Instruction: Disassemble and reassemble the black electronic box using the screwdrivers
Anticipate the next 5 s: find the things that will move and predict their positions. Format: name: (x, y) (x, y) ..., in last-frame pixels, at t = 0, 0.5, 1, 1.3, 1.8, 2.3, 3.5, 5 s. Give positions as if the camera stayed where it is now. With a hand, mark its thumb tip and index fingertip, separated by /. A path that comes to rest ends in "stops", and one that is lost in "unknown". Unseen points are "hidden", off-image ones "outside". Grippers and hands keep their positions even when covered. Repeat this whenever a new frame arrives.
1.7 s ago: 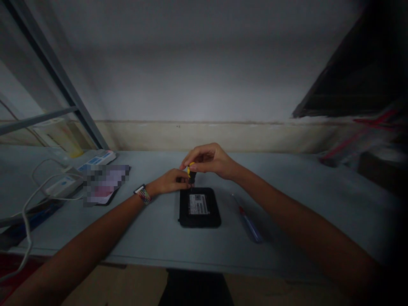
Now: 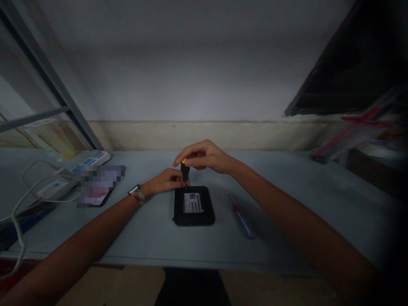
right hand: (182, 164)/(177, 163) (182, 158)/(182, 164) (181, 168)/(187, 160) (187, 166)/(180, 166) (175, 170)/(179, 161) (183, 168)/(179, 161) (185, 166)/(176, 162) (183, 159)/(178, 159)

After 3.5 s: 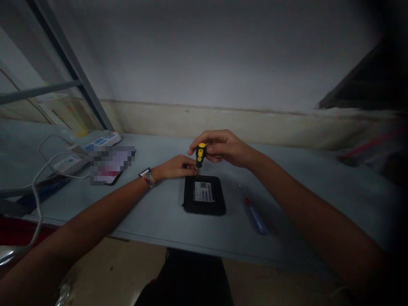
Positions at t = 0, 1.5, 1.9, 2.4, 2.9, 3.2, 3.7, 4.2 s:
right hand: (202, 153)/(192, 149) (201, 146)/(194, 145) (202, 143)/(195, 144) (203, 145)/(195, 145) (195, 155)/(202, 143) (202, 152)/(195, 146) (194, 157)/(199, 145) (201, 153)/(194, 148)

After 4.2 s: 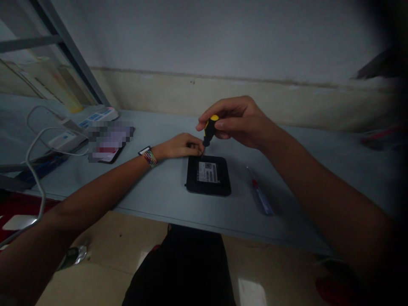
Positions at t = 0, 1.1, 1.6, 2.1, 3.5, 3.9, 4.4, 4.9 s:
right hand: (211, 126)/(202, 121) (212, 126)/(206, 122) (204, 127)/(214, 115) (212, 129)/(207, 126) (211, 125)/(202, 124) (201, 130)/(212, 117) (209, 125)/(200, 124) (208, 123)/(199, 120)

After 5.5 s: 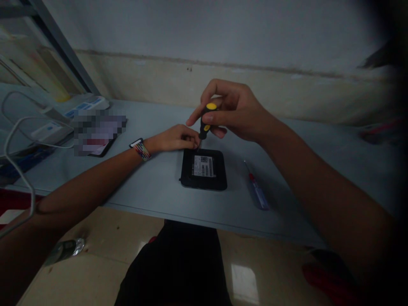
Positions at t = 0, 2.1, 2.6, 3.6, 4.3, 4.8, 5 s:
right hand: (198, 120)/(204, 108) (205, 127)/(210, 112) (209, 110)/(198, 120) (209, 101)/(203, 113) (207, 109)/(195, 110) (196, 119)/(205, 106) (201, 121)/(206, 107)

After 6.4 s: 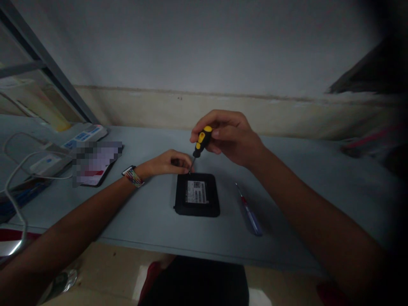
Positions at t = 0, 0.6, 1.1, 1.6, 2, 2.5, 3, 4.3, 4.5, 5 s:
black and yellow screwdriver: (201, 143) (206, 134) (233, 175) (237, 181) (231, 188) (233, 195) (231, 193) (224, 192) (223, 194) (225, 200)
left hand: (191, 173)/(193, 172) (190, 172)/(191, 171) (169, 157)/(172, 154) (159, 162)/(160, 162) (158, 161)/(158, 162) (156, 158)/(156, 155) (201, 224)/(213, 181) (206, 222)/(219, 189) stops
right hand: (204, 132)/(194, 131) (210, 121)/(202, 118) (239, 165)/(223, 159) (245, 173)/(227, 164) (241, 186)/(222, 176) (229, 196)/(238, 177) (232, 198)/(236, 180) (229, 200)/(228, 184) (233, 194)/(221, 185) (228, 208)/(221, 189)

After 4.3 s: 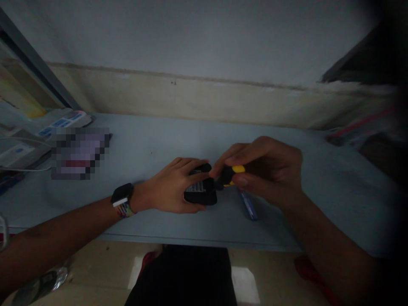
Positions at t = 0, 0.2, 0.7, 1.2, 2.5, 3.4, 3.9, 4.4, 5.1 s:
black and yellow screwdriver: (226, 177) (224, 179) (227, 185) (224, 176) (234, 183) (232, 182) (230, 183) (230, 176) (226, 178)
right hand: (231, 186)/(230, 168) (235, 179)/(222, 170) (231, 194)/(223, 174) (230, 173)/(225, 164) (251, 166)/(232, 180) (252, 171)/(235, 180) (239, 192)/(240, 172) (246, 168)/(221, 167) (245, 166)/(223, 167)

